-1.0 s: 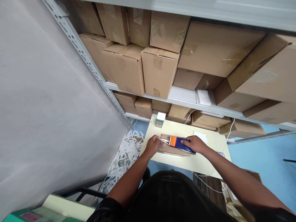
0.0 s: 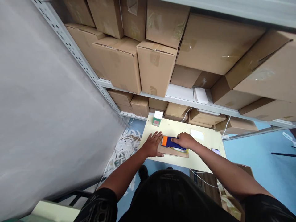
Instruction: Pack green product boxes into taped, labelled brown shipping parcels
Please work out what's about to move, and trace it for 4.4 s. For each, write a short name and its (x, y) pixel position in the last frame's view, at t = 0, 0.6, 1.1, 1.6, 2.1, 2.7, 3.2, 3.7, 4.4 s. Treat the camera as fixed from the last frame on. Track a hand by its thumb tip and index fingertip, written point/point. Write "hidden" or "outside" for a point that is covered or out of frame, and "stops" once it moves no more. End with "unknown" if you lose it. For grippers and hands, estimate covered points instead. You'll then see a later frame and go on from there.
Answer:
small brown cardboard shipping box: (172, 149) (175, 148) (177, 145) (177, 144) (179, 146) (178, 142) (180, 141) (177, 147) (179, 156)
blue and orange tape dispenser: (173, 142) (177, 143) (202, 152) (198, 160) (196, 152) stops
left hand: (163, 156)/(163, 135) (165, 154)/(165, 136) (166, 155)/(167, 137) (166, 154)/(166, 136) (166, 156)/(167, 137) (166, 152)/(165, 143) (163, 136)/(166, 135) (163, 150)/(161, 146) (163, 159)/(161, 155)
right hand: (169, 138)/(177, 143) (176, 139)/(183, 144) (203, 148)/(210, 152) (196, 149)/(200, 155) (194, 154)/(196, 155) (185, 152)/(184, 152) (196, 141)/(189, 143) (191, 154)/(187, 152) (191, 157)/(188, 153)

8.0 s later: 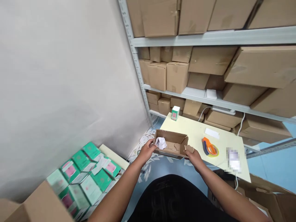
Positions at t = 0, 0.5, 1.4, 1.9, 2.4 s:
small brown cardboard shipping box: (171, 144) (186, 130) (186, 127) (188, 120) (185, 127)
green and white product box: (175, 113) (175, 113) (176, 109) (183, 113) (185, 128)
white padding packet: (161, 143) (182, 127) (180, 121) stops
left hand: (156, 145)/(157, 139) (176, 126)/(176, 126) (179, 108)/(176, 105) (177, 104)/(174, 104) (179, 119)/(178, 119)

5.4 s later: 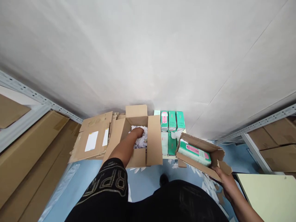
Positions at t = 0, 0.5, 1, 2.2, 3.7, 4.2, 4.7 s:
small brown cardboard shipping box: hidden hidden (223, 170) outside outside outside outside
green and white product box: hidden hidden (210, 163) outside outside hidden hidden
white padding packet: hidden (173, 134) (212, 159) outside outside hidden hidden
left hand: (148, 130)/(147, 127) (167, 132)/(165, 130) (207, 155)/(208, 143) outside outside outside outside

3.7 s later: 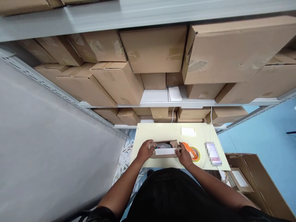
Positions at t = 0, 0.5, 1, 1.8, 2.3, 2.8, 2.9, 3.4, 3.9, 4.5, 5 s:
small brown cardboard shipping box: (165, 149) (163, 149) (162, 150) (156, 155) (156, 155) (156, 155) (156, 155) (156, 155) (156, 155) (160, 152) (160, 152)
blue and orange tape dispenser: (191, 152) (190, 150) (190, 145) (163, 149) (162, 150) (167, 150) (168, 150) (173, 149) (167, 150) (164, 151) (164, 151)
left hand: (154, 146)/(154, 141) (153, 150)/(157, 149) (154, 151)/(158, 146) (154, 143)/(156, 145) (151, 143)/(152, 147) (141, 143)/(143, 144) (141, 141)/(143, 143) (152, 149)/(150, 142) (147, 145)/(146, 143) (150, 147)/(151, 148) (152, 151)/(152, 141)
right hand: (177, 149)/(178, 142) (187, 155)/(189, 153) (191, 147)/(191, 152) (162, 145)/(168, 152) (161, 146)/(168, 152) (166, 147)/(172, 151) (167, 147)/(174, 152) (173, 144)/(182, 151) (168, 146)/(174, 153) (163, 147)/(171, 150) (162, 146)/(170, 149)

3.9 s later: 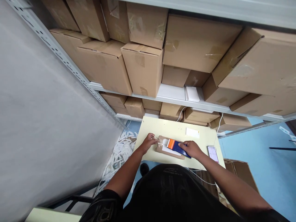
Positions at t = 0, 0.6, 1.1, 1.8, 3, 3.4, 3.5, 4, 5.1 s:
small brown cardboard shipping box: (170, 149) (169, 148) (170, 148) (174, 146) (174, 145) (174, 145) (173, 145) (172, 144) (174, 138)
blue and orange tape dispenser: (178, 147) (173, 147) (173, 147) (175, 144) (200, 165) (196, 147) (196, 146) (198, 147) (195, 146)
left hand: (157, 139)/(154, 137) (156, 141)/(157, 142) (159, 146)/(159, 136) (166, 152)/(165, 136) (167, 152)/(165, 136) (167, 150)/(164, 135) (167, 150)/(163, 135) (161, 141)/(160, 138) (166, 141)/(163, 134)
right hand: (179, 143)/(184, 151) (173, 144)/(179, 148) (172, 142)/(178, 146) (172, 142)/(179, 145) (199, 155)/(200, 162) (193, 151)/(193, 151) (193, 151)/(194, 149) (185, 143)/(181, 145) (195, 151)/(195, 151)

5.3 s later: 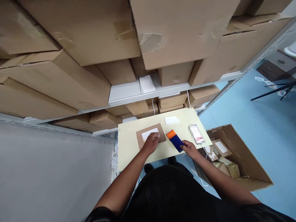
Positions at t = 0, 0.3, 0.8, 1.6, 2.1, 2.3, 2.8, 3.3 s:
small brown cardboard shipping box: (151, 136) (151, 136) (149, 136) (152, 137) (148, 144) (147, 143) (146, 139) (146, 137)
blue and orange tape dispenser: (175, 141) (177, 146) (175, 156) (169, 158) (165, 152) (164, 146) (165, 148) hidden
left hand: (159, 137)/(160, 136) (171, 135)/(170, 140) (166, 131)/(164, 134) (165, 128)/(165, 127) (138, 160)/(144, 140) (143, 159)/(145, 142) (151, 153)/(145, 137) (153, 154)/(148, 140)
right hand: (180, 145)/(179, 146) (182, 151)/(181, 152) (178, 150)/(176, 158) (172, 149)/(167, 154) (168, 144)/(163, 149) (165, 138)/(161, 144) (167, 140)/(163, 144) unknown

